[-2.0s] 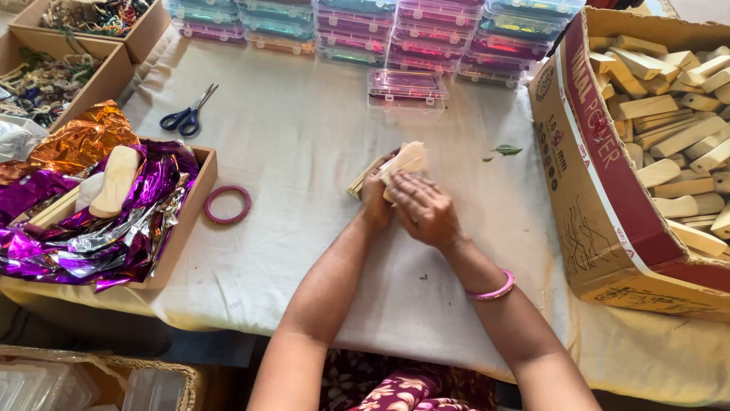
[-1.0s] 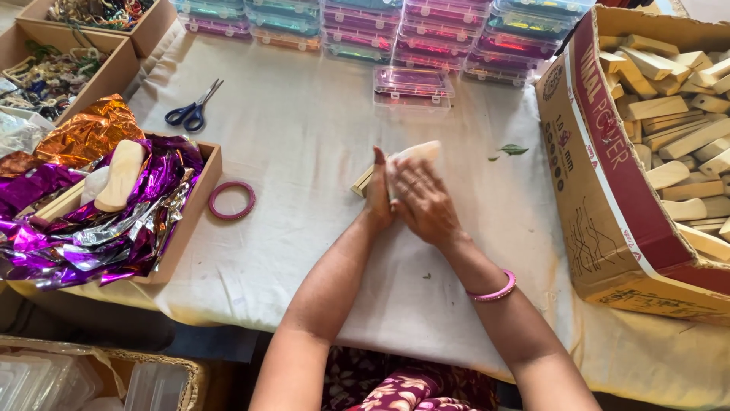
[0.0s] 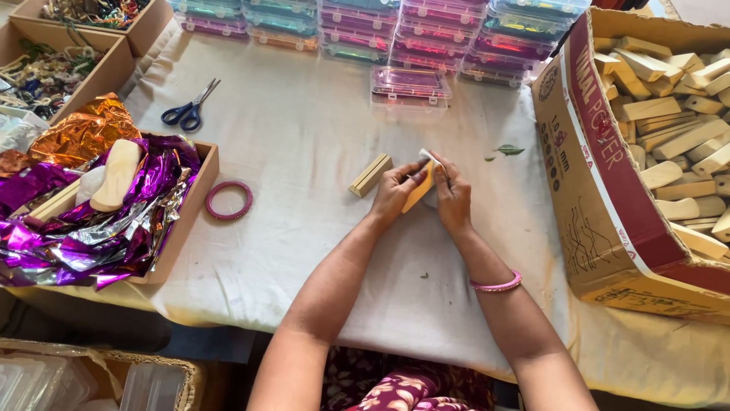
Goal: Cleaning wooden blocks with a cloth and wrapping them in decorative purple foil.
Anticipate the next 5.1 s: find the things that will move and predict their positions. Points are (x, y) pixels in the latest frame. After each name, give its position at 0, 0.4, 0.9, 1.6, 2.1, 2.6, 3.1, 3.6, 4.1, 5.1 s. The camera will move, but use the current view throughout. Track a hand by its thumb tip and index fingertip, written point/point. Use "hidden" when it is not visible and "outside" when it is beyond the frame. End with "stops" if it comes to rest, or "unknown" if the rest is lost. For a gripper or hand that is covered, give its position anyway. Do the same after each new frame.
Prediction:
white cleaning cloth: (429, 159) (400, 154) (415, 153) (415, 147) (421, 149) (424, 144) (436, 146) (435, 147) (431, 151) (411, 153)
pale wooden block: (417, 187) (394, 183) (400, 186) (403, 183) (399, 174) (402, 175) (414, 180) (420, 184) (436, 194) (436, 194)
pale wooden block: (371, 175) (371, 175) (371, 175) (371, 175) (371, 175) (371, 175) (371, 175) (371, 175) (386, 148) (403, 159)
left hand: (423, 173)/(427, 165) (396, 159)/(402, 143) (392, 155)/(415, 150) (399, 157)/(414, 152) (402, 156)/(407, 146) (400, 156)/(412, 145) (415, 162)/(423, 160) (420, 175)/(425, 164) (390, 151)/(379, 134) (391, 152)/(405, 141)
right hand: (437, 167)/(432, 152) (388, 211)/(398, 162) (398, 194)/(406, 157) (400, 197)/(409, 160) (411, 180)/(424, 148) (398, 197)/(418, 151) (438, 167)/(442, 147) (427, 170)/(438, 139) (439, 170)/(432, 148) (396, 206)/(400, 164)

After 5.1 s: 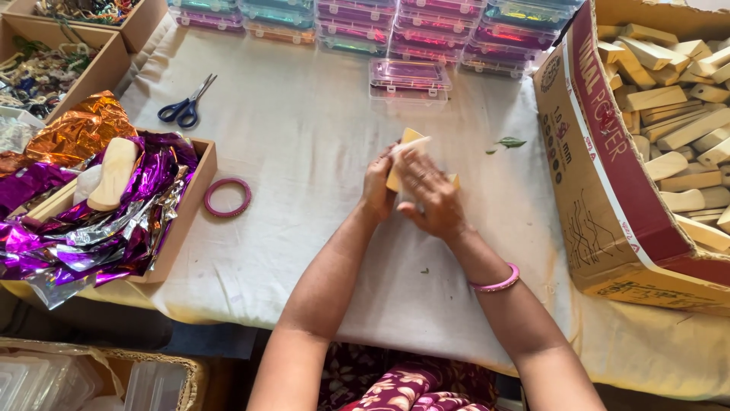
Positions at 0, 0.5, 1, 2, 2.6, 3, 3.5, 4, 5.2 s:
white cleaning cloth: (411, 151) (436, 148) (434, 148) (433, 148) (437, 139) (440, 136) (433, 141) (437, 137) (401, 158)
pale wooden block: (403, 159) (421, 178) (419, 183) (417, 183) (410, 176) (410, 176) (412, 170) (408, 181) (395, 156)
left hand: (390, 150)/(404, 138) (428, 168)/(429, 156) (430, 173)/(431, 160) (424, 170)/(429, 161) (387, 145)/(420, 151) (411, 156)/(421, 151) (410, 157)/(420, 143) (404, 151)/(424, 157) (358, 142)/(403, 135)
right hand: (395, 205)/(399, 162) (445, 162)/(445, 149) (437, 163)/(439, 150) (438, 164)/(440, 148) (404, 193)/(424, 144) (418, 176)/(434, 139) (414, 190)/(437, 142) (411, 185)/(425, 144) (382, 217)/(381, 182)

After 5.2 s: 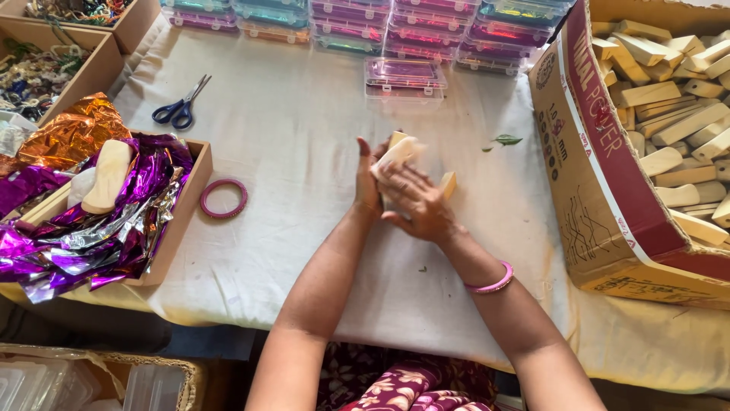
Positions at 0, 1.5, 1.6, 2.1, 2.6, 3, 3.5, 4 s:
white cleaning cloth: (398, 156) (421, 140) (437, 140) (448, 148) (422, 141) (411, 144) (428, 137) (442, 148)
pale wooden block: (447, 186) (447, 186) (447, 186) (441, 195) (407, 169) (406, 153) (406, 171) (430, 171)
pale wooden block: (392, 154) (400, 175) (410, 177) (389, 185) hidden hidden hidden hidden
left hand: (354, 140)/(399, 133) (395, 151)/(410, 144) (411, 155)/(417, 146) (443, 201)/(433, 194) (397, 147)/(413, 139) (375, 137)/(408, 131) (378, 140)/(418, 145) (424, 160)/(424, 155)
right hand: (380, 215)/(379, 180) (415, 173)/(421, 145) (436, 160)/(441, 140) (453, 158)/(459, 138) (403, 181)/(408, 148) (386, 204)/(392, 158) (392, 198)/(406, 148) (445, 154)/(447, 145)

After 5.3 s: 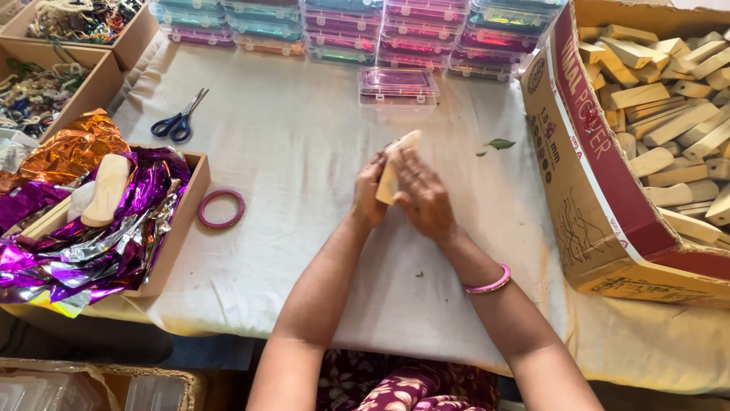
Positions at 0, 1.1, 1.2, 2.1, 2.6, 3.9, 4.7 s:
white cleaning cloth: (405, 145) (427, 165) (428, 168) (433, 138) (421, 147) (412, 150) (389, 170)
pale wooden block: (390, 178) (407, 174) (408, 159) (406, 180) (400, 178) (400, 168) (380, 158)
left hand: (382, 154)/(395, 143) (401, 159)/(393, 135) (414, 166)/(406, 138) (399, 158)/(414, 141) (395, 166)/(407, 149) (396, 159)/(397, 140) (370, 149)/(385, 140)
right hand: (393, 193)/(397, 156) (423, 174)/(426, 155) (423, 174)/(427, 154) (405, 190)/(422, 142) (415, 176)/(418, 151) (398, 197)/(410, 151) (382, 216)/(378, 178)

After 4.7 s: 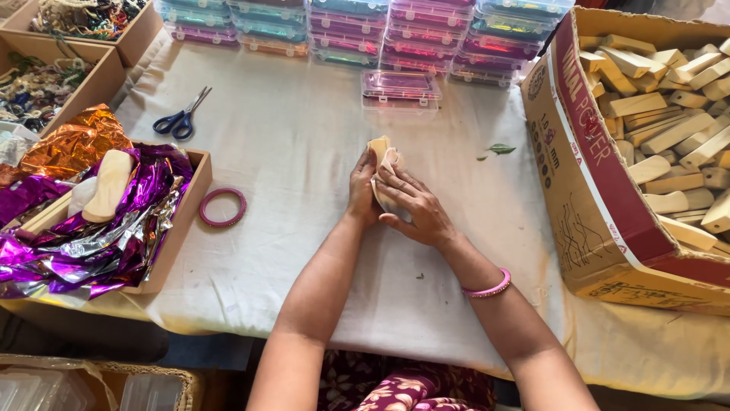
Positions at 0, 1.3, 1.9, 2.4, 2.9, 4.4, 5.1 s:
white cleaning cloth: (388, 171) (391, 158) (430, 141) (426, 147) (431, 150) (412, 142) (412, 165)
pale wooden block: (379, 160) (392, 163) (408, 174) (419, 165) (429, 157) (396, 169) (392, 150)
left hand: (369, 151)/(384, 142) (378, 157)/(402, 157) (405, 162)/(411, 142) (420, 179)/(419, 152) (421, 170)/(423, 147) (388, 150)/(410, 140) (385, 143)/(365, 118)
right hand: (380, 217)/(377, 179) (384, 205)/(384, 178) (422, 164)/(428, 138) (425, 161)/(428, 143) (426, 159)/(427, 145) (386, 204)/(387, 160) (400, 171)/(403, 142)

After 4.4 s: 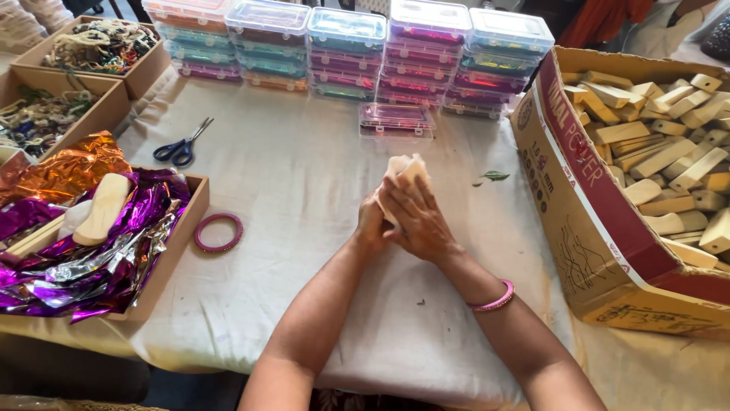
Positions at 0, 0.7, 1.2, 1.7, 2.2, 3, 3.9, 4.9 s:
white cleaning cloth: (405, 175) (406, 195) (410, 188) (425, 165) (428, 165) (400, 193) (420, 180) (384, 193)
pale wooden block: (390, 200) (386, 182) (384, 198) (409, 187) (412, 196) (377, 184) (409, 206) (369, 194)
left hand: (383, 182)/(402, 172) (379, 176)/(361, 153) (395, 205)/(385, 183) (406, 194)/(393, 170) (400, 189)/(413, 183) (375, 176)/(362, 162) (409, 217)/(409, 198) (351, 170)/(359, 158)
right hand: (381, 233)/(382, 191) (394, 201)/(397, 175) (400, 206)/(393, 188) (434, 179)/(431, 163) (438, 179)/(434, 167) (398, 204)/(398, 189) (420, 188)/(420, 164) (383, 217)/(378, 201)

